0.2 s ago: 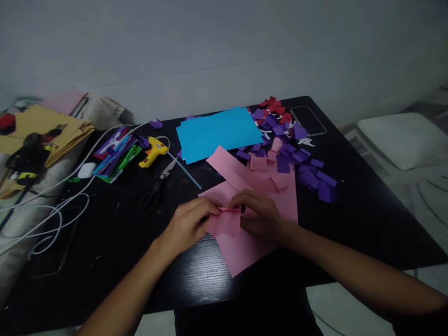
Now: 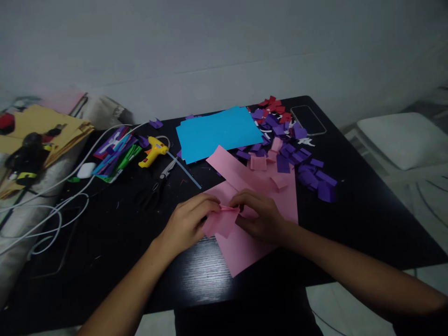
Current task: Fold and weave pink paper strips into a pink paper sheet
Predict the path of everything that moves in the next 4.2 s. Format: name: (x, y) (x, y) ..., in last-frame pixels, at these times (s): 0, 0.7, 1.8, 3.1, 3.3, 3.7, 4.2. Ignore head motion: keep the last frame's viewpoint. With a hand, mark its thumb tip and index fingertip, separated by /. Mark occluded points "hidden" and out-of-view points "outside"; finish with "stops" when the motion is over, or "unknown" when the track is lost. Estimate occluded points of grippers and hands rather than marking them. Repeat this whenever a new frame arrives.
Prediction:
small creased pink paper piece: (222, 219) (220, 216) (222, 220) (227, 211) stops
left hand: (216, 215)/(222, 213) (215, 214)/(220, 211) (212, 208)/(220, 207) (225, 205)/(218, 209) stops
right hand: (234, 212)/(229, 210) (234, 209)/(229, 210) (232, 200)/(233, 196) (228, 203)/(232, 212) stops

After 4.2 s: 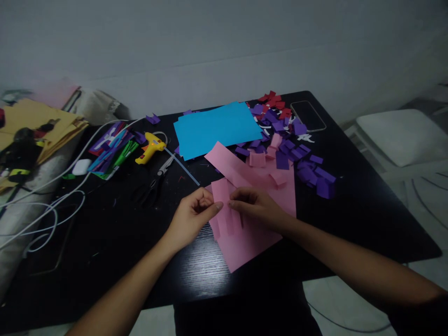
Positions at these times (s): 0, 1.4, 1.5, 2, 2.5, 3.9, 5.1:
small creased pink paper piece: (225, 208) (222, 197) (224, 194) stops
left hand: (225, 203)/(214, 209) (215, 210)/(224, 212) (211, 207)/(219, 203) (226, 202)/(216, 215) (224, 201)/(216, 214) (222, 197)/(219, 216) (222, 204)/(218, 209)
right hand: (227, 203)/(231, 208) (228, 203)/(225, 201) (229, 202)/(227, 201) (227, 201)/(232, 201) (226, 202)/(231, 199) (226, 206)/(229, 197) (225, 206)/(233, 193)

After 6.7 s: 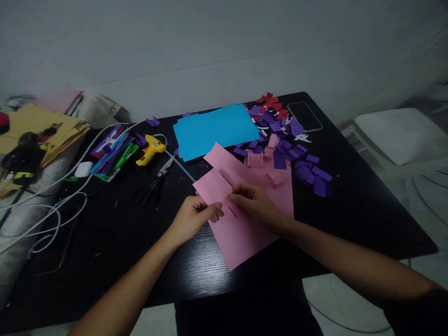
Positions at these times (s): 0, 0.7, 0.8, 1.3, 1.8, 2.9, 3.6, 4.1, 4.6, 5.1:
small creased pink paper piece: (217, 192) (218, 208) (218, 208) (218, 206) (221, 209) (225, 190) (222, 198) (222, 201) (221, 203) (222, 205)
left hand: (224, 205)/(222, 216) (218, 200)/(215, 200) (216, 200)/(215, 200) (207, 201)/(217, 202) (221, 203)/(220, 203) (206, 188)/(208, 189) (219, 202)/(217, 199) (221, 202)/(217, 200) (215, 201)/(219, 201) (220, 205)/(222, 202)
right hand: (227, 196)/(232, 199) (227, 200)/(227, 197) (228, 200)/(227, 198) (226, 200)/(229, 198) (225, 205)/(229, 197) (229, 195)/(227, 187) (226, 202)/(224, 190) (226, 202)/(227, 195) (228, 195)/(225, 196) (221, 205)/(223, 203)

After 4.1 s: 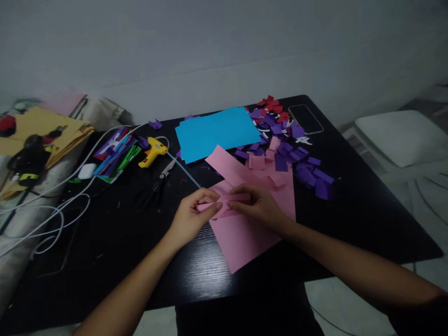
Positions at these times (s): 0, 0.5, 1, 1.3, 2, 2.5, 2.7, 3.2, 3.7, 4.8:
small creased pink paper piece: (224, 203) (223, 205) (224, 207) (224, 207) (230, 208) (225, 194) (227, 196) (226, 201) stops
left hand: (223, 204)/(219, 202) (217, 203)/(221, 203) (222, 208)/(224, 204) (221, 206)/(225, 206) (222, 212)/(219, 221) (223, 200)/(221, 209) stops
right hand: (228, 204)/(228, 197) (230, 197)/(226, 199) (223, 207)/(224, 205) (227, 204)/(229, 204) (232, 187)/(237, 191) (227, 200)/(229, 200) (227, 201)/(230, 200) (226, 204)/(231, 201) (225, 204)/(233, 206) (225, 206)/(231, 203)

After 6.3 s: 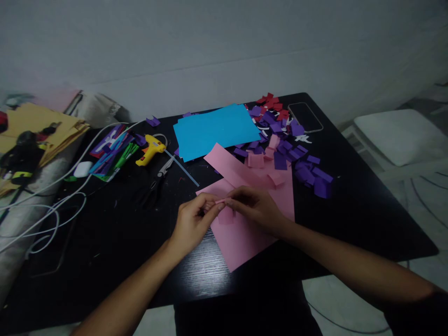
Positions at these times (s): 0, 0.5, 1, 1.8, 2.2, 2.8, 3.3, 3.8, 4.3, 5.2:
small creased pink paper piece: (225, 210) (226, 211) (225, 203) (222, 197) (222, 198) (222, 199) (224, 205) (225, 210) stops
left hand: (223, 205)/(223, 204) (222, 204)/(224, 208) (218, 201)/(218, 204) (213, 194)/(211, 197) (213, 196)/(211, 197) (215, 196)/(212, 198) (223, 204)/(221, 203) stops
right hand: (224, 202)/(225, 204) (224, 201)/(225, 203) (226, 200)/(224, 198) (229, 197)/(229, 193) (229, 197)/(230, 194) (225, 203)/(230, 201) (224, 202)/(225, 200) (223, 202)/(226, 204) stops

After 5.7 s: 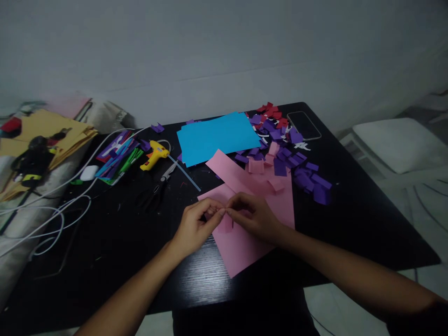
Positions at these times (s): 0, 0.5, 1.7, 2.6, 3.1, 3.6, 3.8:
left hand: (224, 210)/(224, 214) (224, 210)/(223, 214) (224, 209)/(222, 213) (219, 206)/(218, 209) (218, 205)/(218, 208) stops
right hand: (227, 211)/(228, 211) (226, 210)/(229, 211) (226, 209)/(228, 210) (227, 206)/(229, 207) (228, 203)/(230, 206) (229, 204)/(230, 206) (230, 204)/(228, 196)

